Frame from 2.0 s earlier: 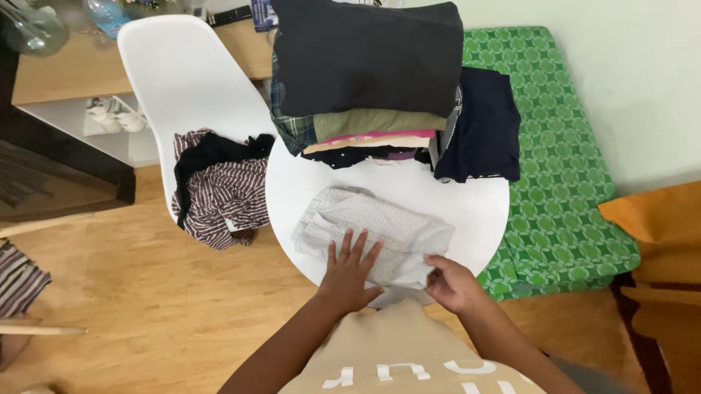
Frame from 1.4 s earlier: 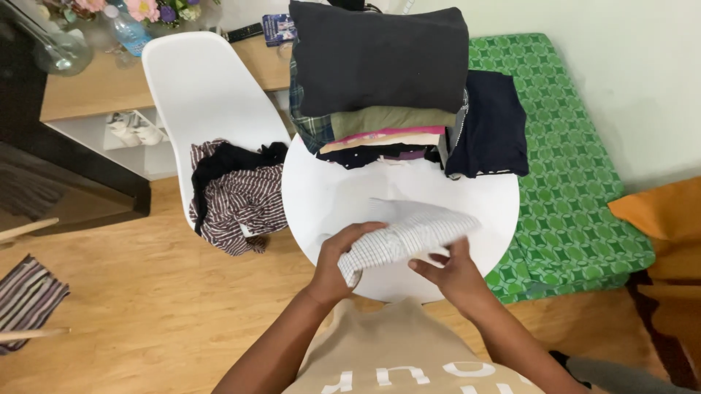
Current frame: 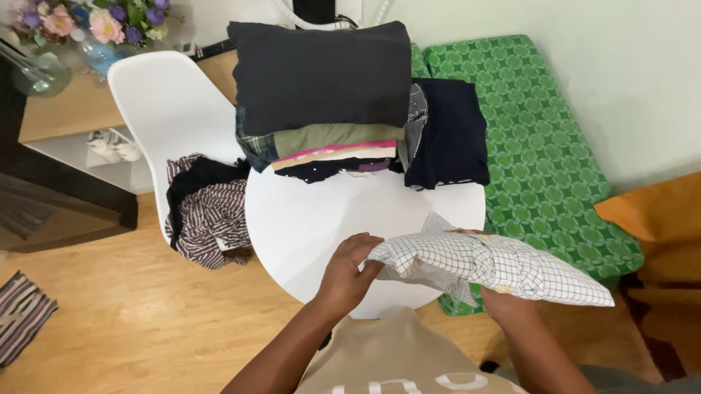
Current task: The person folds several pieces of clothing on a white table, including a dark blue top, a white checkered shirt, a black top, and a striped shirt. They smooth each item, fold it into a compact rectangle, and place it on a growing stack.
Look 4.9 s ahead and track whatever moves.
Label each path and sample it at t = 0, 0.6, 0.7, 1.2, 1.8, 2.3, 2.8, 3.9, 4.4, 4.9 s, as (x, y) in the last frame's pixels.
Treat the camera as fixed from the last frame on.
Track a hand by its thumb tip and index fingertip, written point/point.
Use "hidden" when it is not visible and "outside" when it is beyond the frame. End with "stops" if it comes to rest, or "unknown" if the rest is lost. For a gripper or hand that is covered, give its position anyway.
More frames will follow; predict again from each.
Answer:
white checkered shirt: (482, 266) (505, 193) (512, 180) (506, 130) (457, 124) (456, 140) stops
left hand: (378, 264)/(385, 245) (439, 231)/(430, 235) (447, 222)/(441, 225) (451, 195)/(439, 170) (408, 212)/(376, 189) (362, 230)/(328, 204) (320, 261)/(281, 235) (251, 296)/(212, 258) (249, 267)/(216, 224) (206, 266)/(184, 219)
right hand: (473, 260)/(466, 240) (527, 186)/(528, 173) (531, 175)/(527, 169) (531, 111)/(526, 107) (454, 160)/(468, 125) (398, 204)/(395, 166) (350, 244)/(341, 202) (278, 290)/(263, 243) (270, 269)/(258, 220) (224, 270)/(224, 219)

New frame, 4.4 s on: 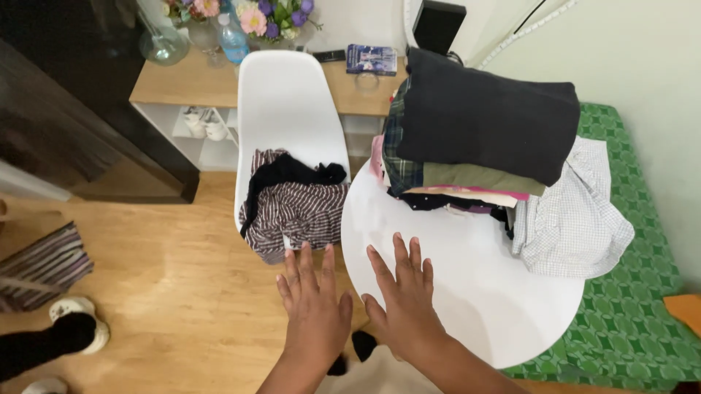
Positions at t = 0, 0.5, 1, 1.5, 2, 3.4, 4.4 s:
black top: (288, 172) (288, 172) (288, 172) (288, 172) (288, 172) (288, 172) (258, 163)
left hand: (348, 294)/(328, 244) (299, 280)/(292, 229) (267, 268)/(261, 215) (264, 235)/(258, 179) (266, 205)/(257, 158) (254, 198)/(257, 189) (250, 165)/(256, 160)
right hand: (368, 302)/(372, 250) (319, 290)/(334, 239) (290, 283)/(307, 233) (279, 249)/(293, 195) (295, 232)/(309, 185) (255, 218)/(272, 200) (252, 186)/(264, 163)

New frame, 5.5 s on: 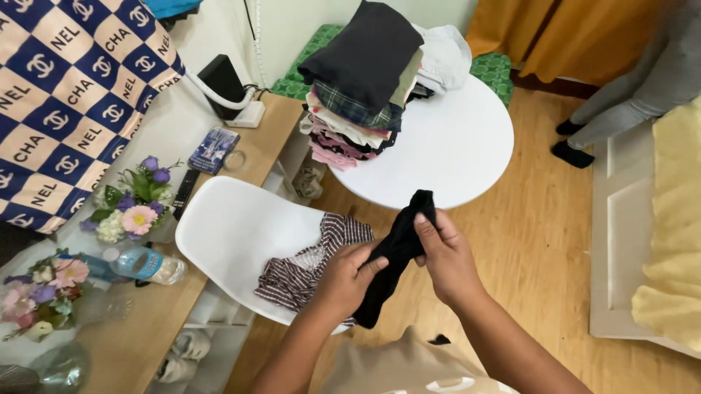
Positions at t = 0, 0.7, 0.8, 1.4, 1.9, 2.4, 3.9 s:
black top: (394, 254) (437, 234) (438, 235) (439, 269) (416, 240) (420, 218) (523, 190)
left hand: (386, 264)/(383, 242) (412, 216)/(410, 206) (406, 213)/(409, 206) (444, 242)/(436, 236) (390, 198)/(396, 204) (363, 197)/(367, 196) (417, 199)/(416, 181)
right hand: (420, 217)/(408, 222) (475, 203)/(483, 216) (468, 207)/(478, 210) (443, 235)/(439, 225) (462, 235)/(461, 229) (494, 204)/(491, 200) (625, 134)/(625, 130)

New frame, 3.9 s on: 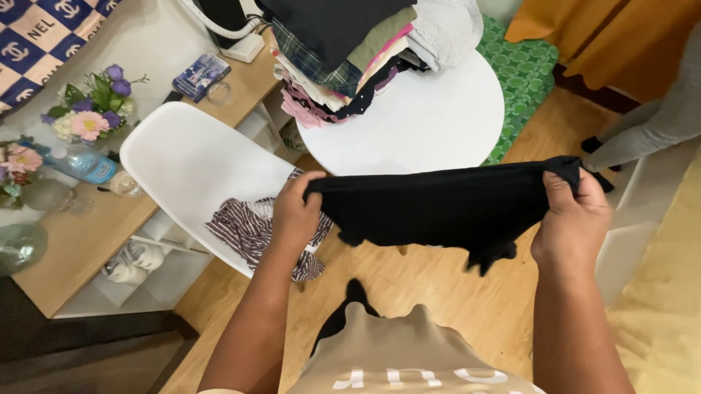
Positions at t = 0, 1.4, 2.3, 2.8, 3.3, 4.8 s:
black top: (436, 210) (429, 131) (441, 91) (422, 136) (413, 125) (419, 127)
left hand: (317, 195)/(322, 175) (334, 137)/(329, 130) (354, 108)/(347, 94) (387, 170)/(377, 150) (362, 158)/(357, 135) (378, 167)/(369, 152)
right hand: (553, 172)/(555, 167) (523, 78)/(519, 75) (491, 16)/(488, 9) (457, 106)/(455, 99) (452, 88)/(446, 84) (490, 93)/(488, 82)

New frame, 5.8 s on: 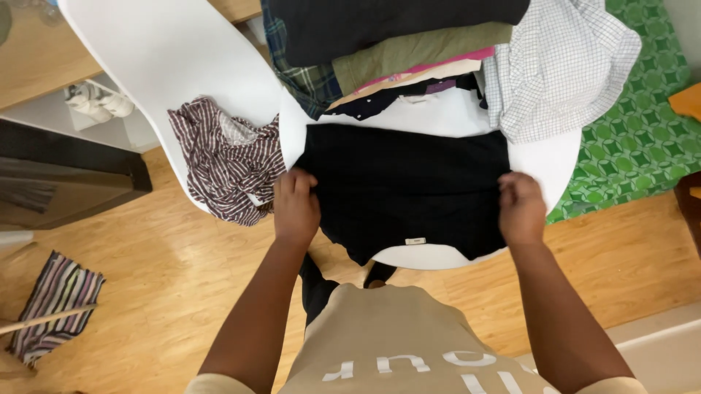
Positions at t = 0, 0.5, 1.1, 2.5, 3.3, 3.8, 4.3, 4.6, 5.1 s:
black top: (407, 192) (407, 191) (408, 192) (407, 187) (451, 198) (440, 193) (436, 201) (452, 207) (417, 196)
left hand: (309, 195)/(311, 181) (326, 224)/(311, 215) (324, 219)/(321, 222) (312, 201)/(289, 196) (424, 229)/(409, 188) (407, 242)/(413, 206) (392, 207)/(370, 200) (423, 225)/(414, 204) (383, 187)/(378, 176)
right hand: (514, 181)/(513, 176) (505, 216)/(535, 211) (502, 225)/(522, 202) (454, 224)/(459, 195) (512, 187)/(488, 181) (452, 206)/(467, 175) (427, 235)/(434, 199) (424, 225)/(433, 200) (425, 195)/(425, 188)

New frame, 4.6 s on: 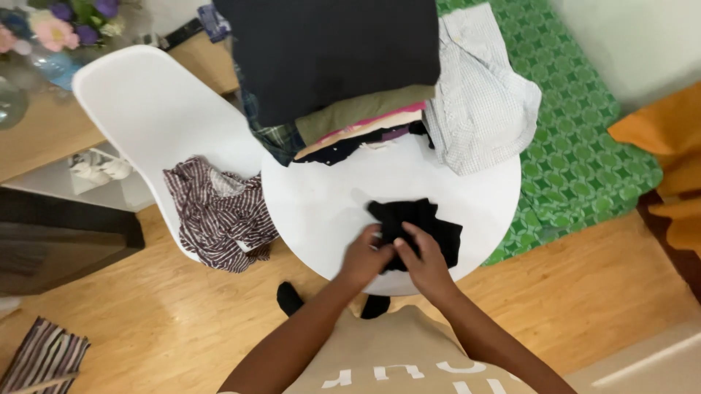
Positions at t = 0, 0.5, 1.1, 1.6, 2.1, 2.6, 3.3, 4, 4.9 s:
black top: (416, 230) (390, 213) (383, 182) (380, 62) (370, 58) (376, 24) stops
left hand: (393, 247)/(385, 231) (353, 212)/(352, 207) (298, 176)/(318, 177) (235, 38)/(267, 44) (296, 98)/(275, 46) (308, 124)/(285, 63) (288, 198)/(256, 157) (227, 244)/(209, 213) (173, 256)/(160, 229)
right hand: (395, 247)/(401, 225) (383, 214)/(386, 210) (415, 150)/(405, 143) outside (361, 59)/(369, 28) (329, 123)/(332, 81) (297, 204)/(280, 178) (244, 257)/(228, 239) (219, 251)/(215, 236)

